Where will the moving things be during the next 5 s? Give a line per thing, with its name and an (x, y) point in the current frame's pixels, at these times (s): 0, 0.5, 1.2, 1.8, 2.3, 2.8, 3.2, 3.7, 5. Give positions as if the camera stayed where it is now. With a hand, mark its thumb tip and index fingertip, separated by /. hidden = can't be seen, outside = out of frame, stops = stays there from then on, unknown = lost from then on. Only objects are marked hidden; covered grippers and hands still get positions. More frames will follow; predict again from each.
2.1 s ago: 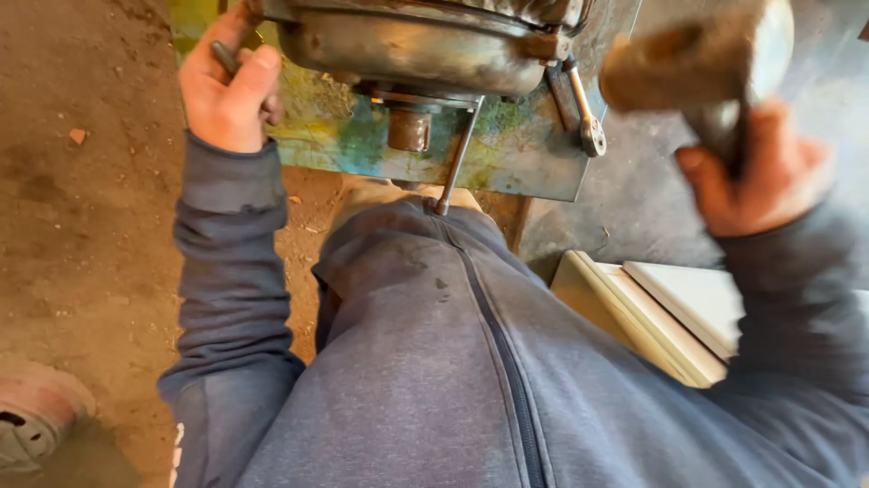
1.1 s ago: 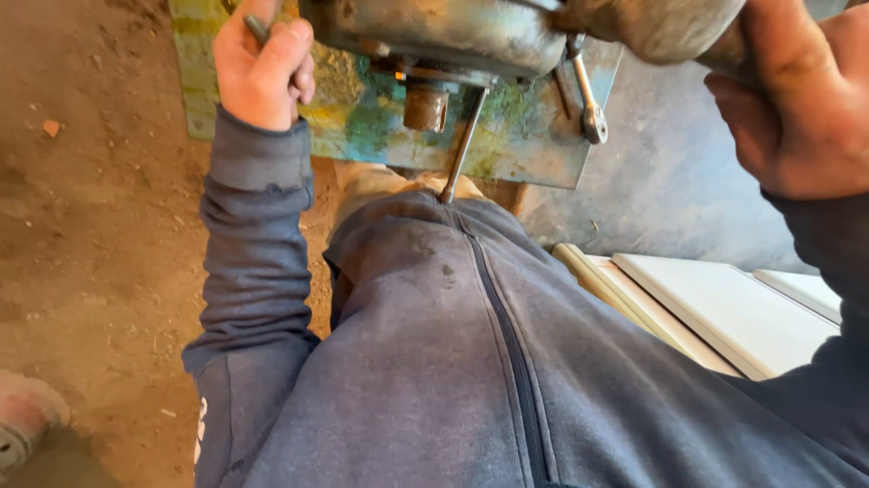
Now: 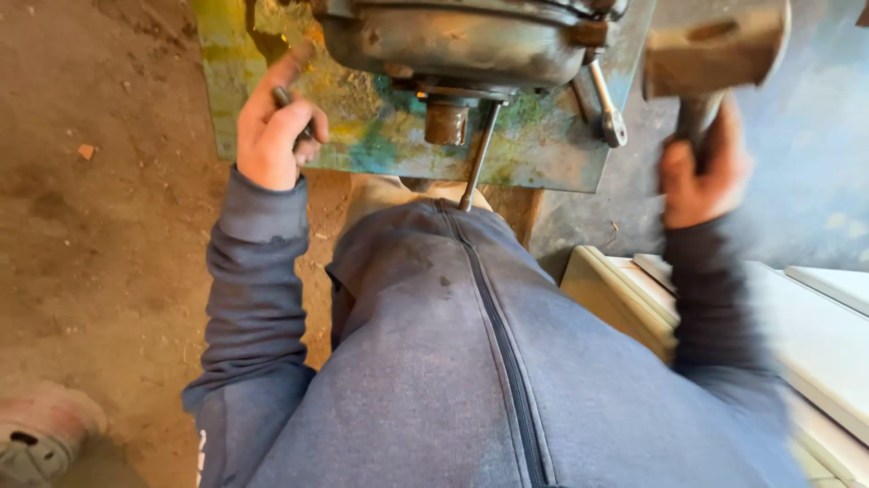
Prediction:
metal-handled sledge hammer: (703, 88) (596, 144) outside stops
handful of dark bolts: (285, 102) (412, 113) outside outside outside hidden hidden hidden (367, 94)
left hand: (298, 103)/(300, 45) (420, 139)/(423, 133) outside outside outside (447, 0)/(452, 1) (413, 13)/(413, 37) (398, 39)/(397, 57) (349, 106)/(389, 96)
right hand: (675, 144)/(710, 97) (579, 162)/(588, 153) outside outside outside (502, 11)/(455, 34) (494, 38)/(479, 50) (520, 50)/(485, 44) (512, 21)/(475, 36)

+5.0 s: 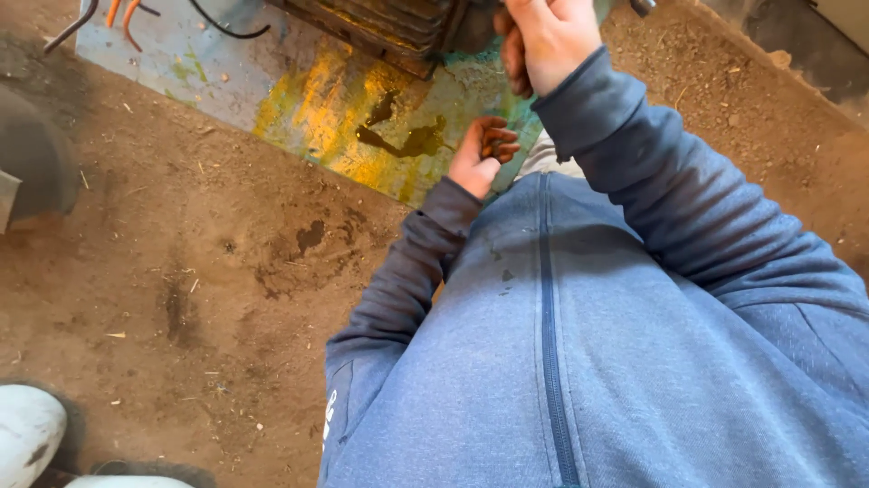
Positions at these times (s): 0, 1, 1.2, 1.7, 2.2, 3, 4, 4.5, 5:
handful of dark bolts: (492, 144) (508, 135) (525, 140) hidden hidden hidden (432, 177) (447, 175) (452, 171)
left hand: (493, 165)/(502, 125) (522, 143)/(514, 123) (545, 139)/(533, 124) (594, 139)/(586, 137) (555, 174)/(556, 170) (499, 181)/(489, 177) (452, 180)/(451, 169) (458, 183)/(458, 163) (453, 179)/(460, 160)
right hand: outside/(510, 25) (628, 120)/(631, 108) (637, 106)/(639, 97) (651, 113)/(647, 102) (657, 115)/(645, 112) (616, 9)/(585, 51) unknown

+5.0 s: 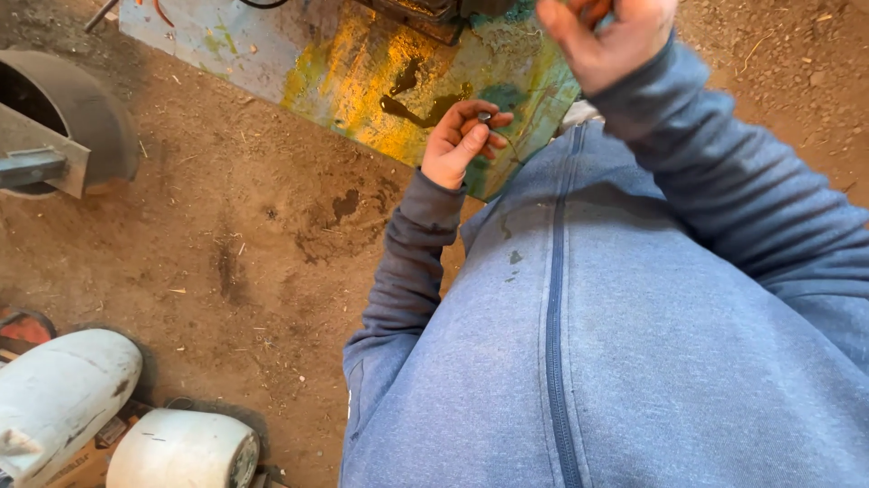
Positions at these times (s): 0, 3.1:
left hand: (483, 126)/(492, 104) (461, 99)/(474, 90)
right hand: (546, 19)/(557, 4) outside

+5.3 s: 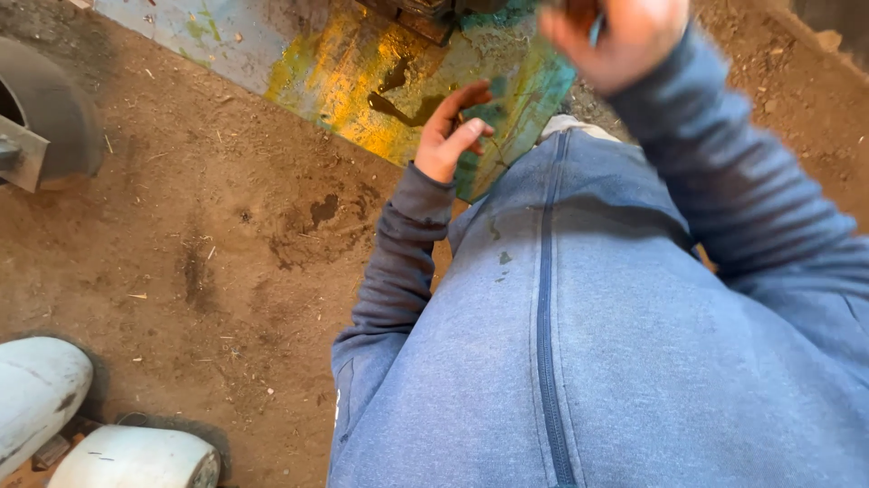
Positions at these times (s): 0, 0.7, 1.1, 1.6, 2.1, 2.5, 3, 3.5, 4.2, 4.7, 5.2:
handful of dark bolts: hidden (492, 114) (476, 120) (462, 128) (473, 127) (476, 122) (481, 120) hidden hidden (507, 132) (330, 65)
steel bolt: hidden (487, 106) (509, 80) hidden hidden hidden hidden hidden hidden hidden hidden
left hand: (477, 120)/(484, 86) (454, 95)/(497, 66) (442, 93)/(492, 75) (431, 95)/(470, 88) (442, 96)/(479, 93) (444, 95)/(479, 94) (450, 95)/(482, 97) (463, 100)/(492, 109) (488, 114)/(499, 110) (499, 143)/(505, 121) (346, 56)/(339, 46)

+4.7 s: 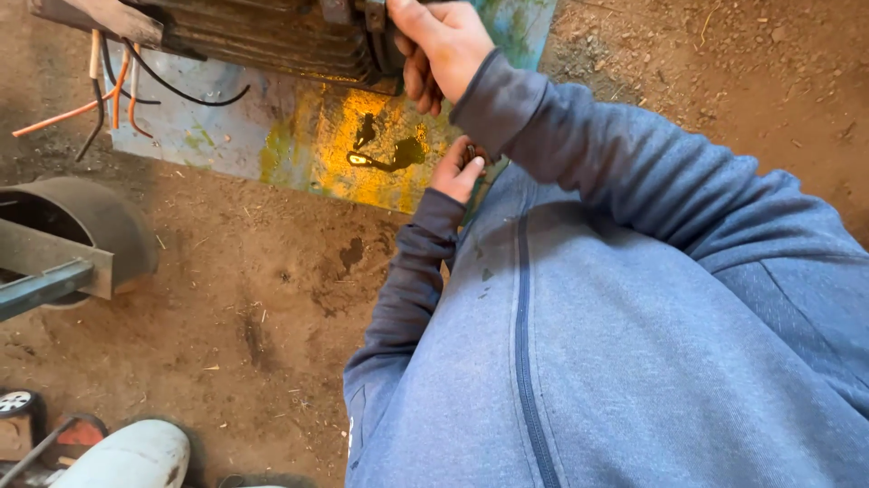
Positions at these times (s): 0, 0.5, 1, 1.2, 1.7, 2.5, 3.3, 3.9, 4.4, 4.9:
long socket extension bar: hidden hidden hidden outside (585, 97) (780, 25) outside outside outside (721, 148)
shiny silver socket: hidden hidden hidden hidden hidden hidden hidden hidden outside (619, 200)
small dark socket: hidden hidden hidden hidden (550, 61) hidden hidden hidden (583, 139) (583, 139)
handful of dark bolts: (471, 153) (295, 135) (301, 150) stops
left hand: (479, 158)/(479, 135) (319, 115)/(310, 108) (307, 145)/(269, 138) (367, 205)/(343, 198) (621, 149)/(607, 145) outside (733, 148)/(728, 172) (580, 105)/(559, 99) (615, 106)/(604, 93) (621, 214)/(609, 180)
right hand: (396, 1)/(406, 52) (531, 104)/(537, 98) (636, 24)/(638, 30) outside (594, 114)/(609, 92) (779, 28)/(776, 53) outside unknown

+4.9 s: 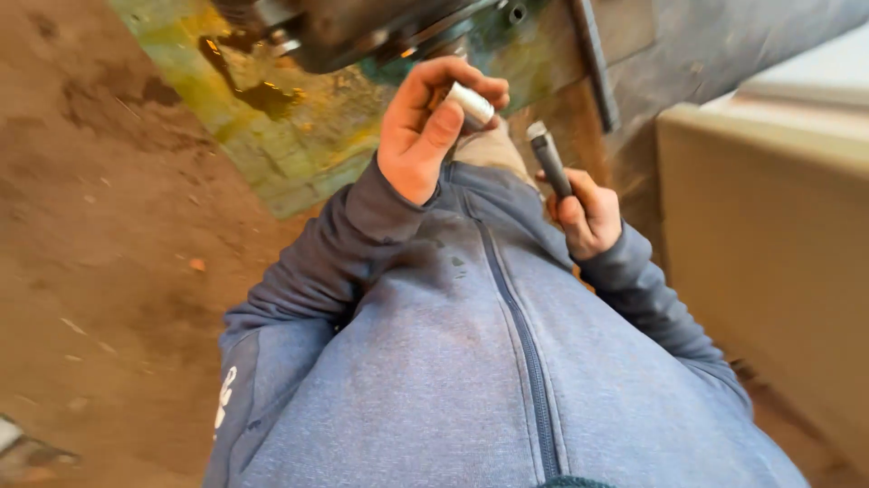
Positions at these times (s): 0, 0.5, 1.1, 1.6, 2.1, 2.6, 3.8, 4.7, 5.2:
long socket extension bar: (554, 169) (484, 202) (558, 176) (625, 153) (552, 74) (532, 51) (516, 53) (504, 53) (499, 46)
shiny silver socket: (470, 103) (416, 148) (512, 97) (585, 58) outside outside outside outside outside
left hand: (460, 114)/(479, 78) (432, 159)/(431, 130) (743, 342)/(682, 340) (628, 134)/(632, 126) (530, 1)/(552, 4) (513, 9)/outside (522, 109)/(556, 82) (525, 98)/(538, 82) (517, 107)/(539, 85)
right hand: (562, 198)/(547, 171) (496, 233)/(502, 208) (598, 247)/(590, 253) (606, 193)/(590, 180) (574, 153)/(596, 122) (556, 138)/(557, 140) (520, 158)/(530, 169) (544, 156)/(528, 190) (534, 143)/(521, 176)

